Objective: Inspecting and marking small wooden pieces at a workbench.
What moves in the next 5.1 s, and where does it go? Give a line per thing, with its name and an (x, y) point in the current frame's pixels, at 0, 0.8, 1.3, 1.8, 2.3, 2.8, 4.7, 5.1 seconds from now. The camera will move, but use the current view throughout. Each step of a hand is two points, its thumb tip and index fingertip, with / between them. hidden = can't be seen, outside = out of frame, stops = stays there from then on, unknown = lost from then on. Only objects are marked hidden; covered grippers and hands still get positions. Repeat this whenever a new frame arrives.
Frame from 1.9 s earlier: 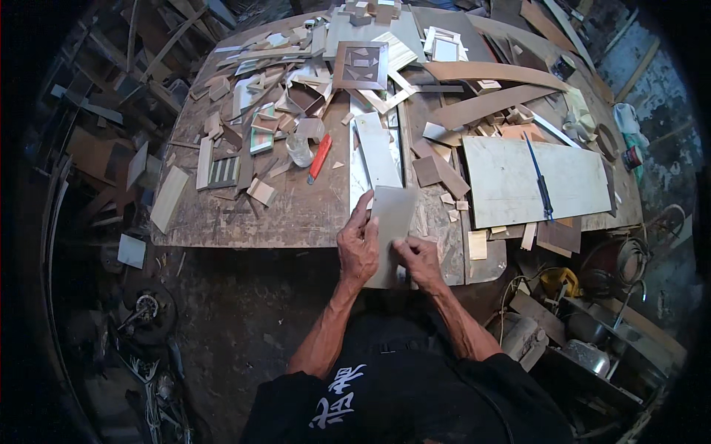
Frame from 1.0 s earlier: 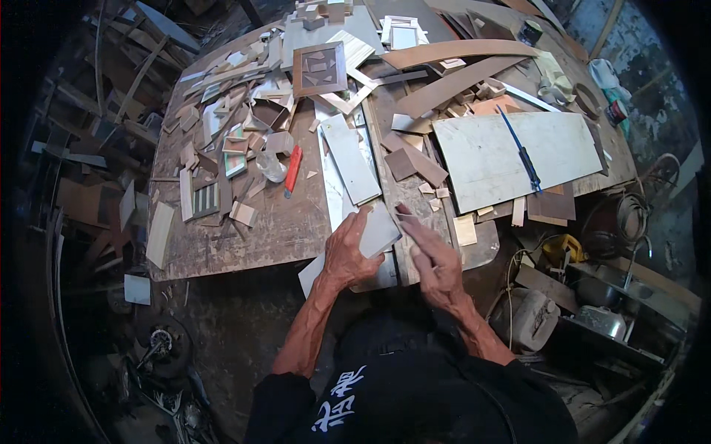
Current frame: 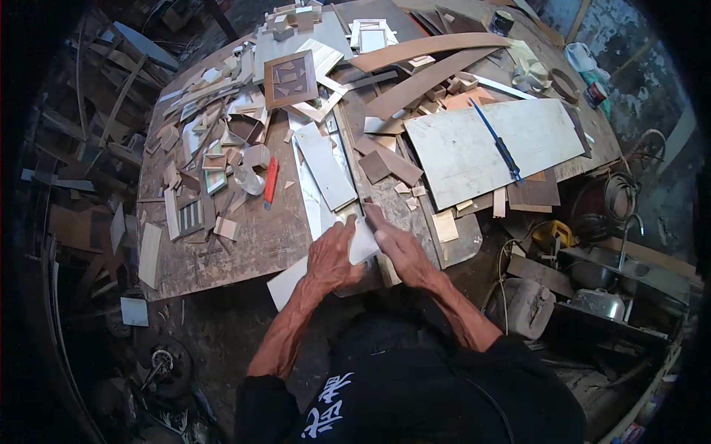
pale rectangular board: (324, 262) (321, 261) (344, 252) (362, 248) (360, 254) (354, 256) (362, 254) (349, 221)
dark red sanding block: (373, 216) (372, 219) (402, 211) (426, 204) (390, 217) (379, 228) (392, 180) (392, 200)
left hand: (353, 262)/(347, 216) (355, 254)/(347, 211) (360, 265)/(344, 212) (342, 291)/(333, 254) (355, 291)/(332, 255) (355, 292)/(331, 257) (352, 289)/(335, 256) (323, 233)/(307, 208)
right hand: (380, 238)/(372, 212) (387, 228)/(372, 208) (385, 231)/(380, 225) (428, 212)/(423, 193) (393, 242)/(382, 219) (357, 263)/(363, 230) (378, 212)/(380, 188) (384, 240)/(385, 244)

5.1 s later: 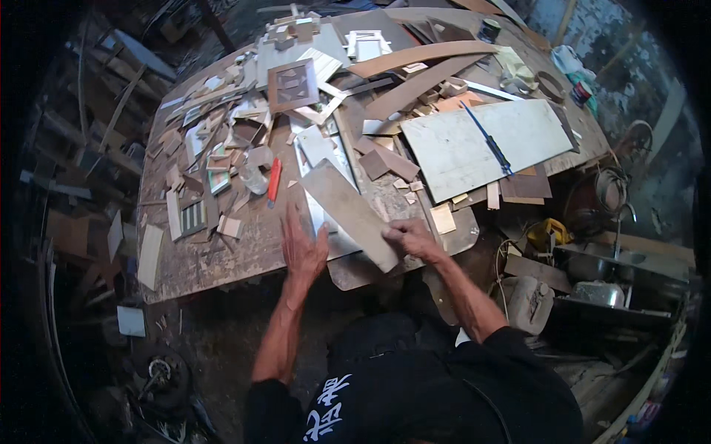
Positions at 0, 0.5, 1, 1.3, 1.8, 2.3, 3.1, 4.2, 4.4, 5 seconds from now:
pale rectangular board: (349, 214) (353, 213) (373, 225) (365, 224) (364, 230) (368, 225) (363, 208) (325, 218) (320, 227) (324, 236)
dark red sanding block: (389, 194) (389, 217) (389, 240) (379, 239) (381, 205) (378, 225) (412, 184) (421, 190) stops
left hand: (325, 224)/(310, 199) (351, 237)/(341, 224) (355, 239)/(354, 225) (349, 243)/(349, 229) (352, 245)/(352, 236) (348, 244)/(349, 227) (350, 237)/(349, 234) (337, 212)/(334, 212) (337, 228)/(335, 220) (347, 239)/(343, 231)
right hand: (383, 231)/(384, 236) (382, 239)/(377, 238) (373, 275)/(373, 249) (361, 274)/(364, 245) (361, 233)/(363, 212) (362, 258)/(365, 228) (416, 187)/(417, 169) (376, 223)/(375, 227) (386, 210)/(377, 218) (385, 211)/(388, 228)

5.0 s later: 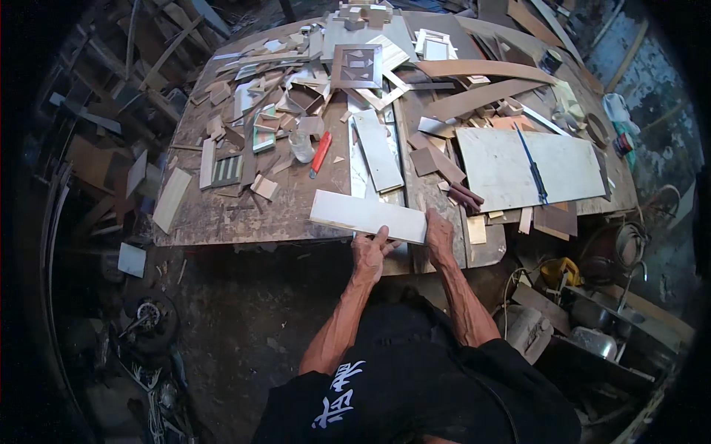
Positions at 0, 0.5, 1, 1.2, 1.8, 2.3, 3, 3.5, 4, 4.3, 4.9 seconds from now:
pale rectangular board: (368, 216) (387, 214) (374, 224) (362, 230) (339, 178) stops
pale board with small holes: (378, 150) (378, 150) (378, 150) (378, 150) (378, 150) (376, 141) (422, 185) (423, 184) (446, 204) (413, 215) (388, 220)
left hand: (384, 226)/(381, 217) (341, 204)/(348, 203) (362, 224)/(357, 216) (354, 222)/(343, 223) (352, 183)/(320, 172) (388, 164)/(352, 142) (403, 222)/(409, 170) (410, 177)/(409, 174) (423, 201)/(422, 195) (416, 203)/(408, 202) (409, 216)/(395, 207)
right hand: (426, 208)/(424, 225) (444, 215)/(438, 233) (412, 241)/(408, 245) (390, 265)/(389, 270) (427, 240)/(420, 243) (434, 233)/(428, 235) (424, 182)/(429, 171) (430, 216)/(428, 223) (452, 182)/(445, 163) (455, 212)/(450, 198) (460, 204)/(460, 189)

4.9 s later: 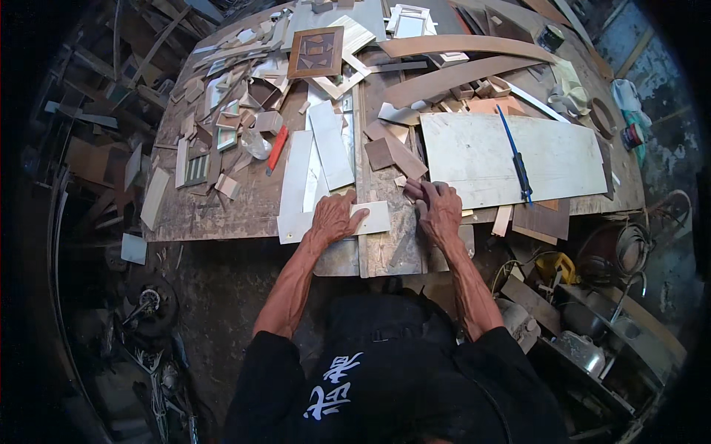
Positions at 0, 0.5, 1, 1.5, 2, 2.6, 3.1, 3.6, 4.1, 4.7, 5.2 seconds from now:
dark red sanding block: (417, 190) (392, 212) (390, 211) (388, 217) (384, 217) (386, 208) (388, 220) (392, 233) (382, 206) (410, 179) (404, 187)
left hand: (366, 213)/(353, 203) (371, 203)/(354, 192) (379, 203)/(351, 181) (379, 203)/(351, 184) (376, 204)/(353, 185) (375, 202)/(354, 183) (373, 202)/(352, 185) (371, 203)/(350, 185) (373, 203)/(353, 184) (360, 239)/(352, 201) (358, 236)/(358, 194)
right hand: (424, 201)/(425, 185) (395, 221)/(395, 208) (393, 223)/(391, 200) (397, 231)/(393, 207) (395, 229)/(393, 206) (397, 223)/(393, 203) (398, 237)/(393, 213) (408, 248)/(404, 225) (396, 223)/(391, 202) (435, 192)/(434, 168) (387, 195)/(389, 193)

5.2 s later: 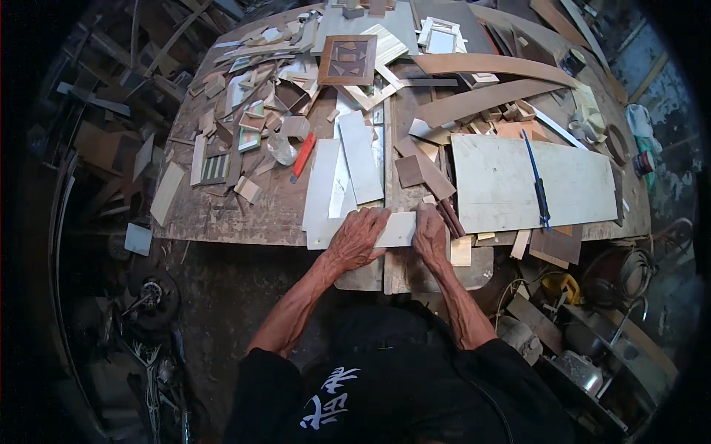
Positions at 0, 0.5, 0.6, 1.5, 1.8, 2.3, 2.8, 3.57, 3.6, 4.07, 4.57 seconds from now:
pale board with small holes: (362, 230) (359, 227) (358, 229) (362, 227) (373, 229) (366, 214) (380, 226) (399, 243) (398, 242) (392, 231) (389, 230)
plain white board: (361, 157) (361, 157) (361, 157) (360, 152) (362, 155) (362, 155) (362, 155) (345, 152) (342, 153) (340, 151) (337, 151)
narrow white strip: (338, 194) hidden hidden hidden hidden hidden hidden (359, 165) (357, 166) (358, 161) (362, 169)
left hand: (382, 252)/(386, 210) (374, 237)/(369, 201) (356, 207)/(343, 191) (377, 192)/(341, 156) (375, 197)/(361, 184) (364, 193)/(354, 207) (384, 204)/(372, 211) (353, 201)/(327, 168) (348, 200)/(322, 169) (357, 195)/(340, 179) (356, 200)/(345, 185)
right hand: (413, 213)/(414, 210) (411, 225)/(414, 211) (412, 227)/(414, 212) (408, 226)/(413, 208) (429, 218)/(426, 210) (444, 202)/(462, 176) (428, 217)/(442, 192) (451, 235)/(447, 222) (451, 234)/(446, 222) (437, 226)/(440, 209) (434, 229)/(432, 213)

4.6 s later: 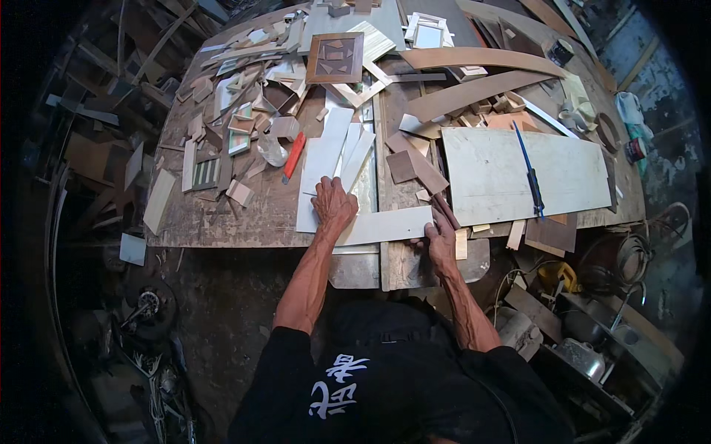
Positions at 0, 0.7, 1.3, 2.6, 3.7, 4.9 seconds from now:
pale board with small holes: (383, 226) (375, 221) (373, 222) (365, 216) (375, 214) (378, 216)
dark red sanding block: (446, 210) (446, 210) (446, 210) (447, 215) (443, 211) (428, 190)
left hand: (349, 198)/(338, 184) (379, 239)/(376, 210) (379, 240)/(375, 210) (364, 236)/(364, 205) (363, 214)/(358, 193) (345, 212)/(345, 213)
right hand: (428, 224)/(426, 208) (410, 226)/(421, 210) (411, 228)/(414, 215) (456, 228)/(455, 222) (458, 226)/(460, 231) outside

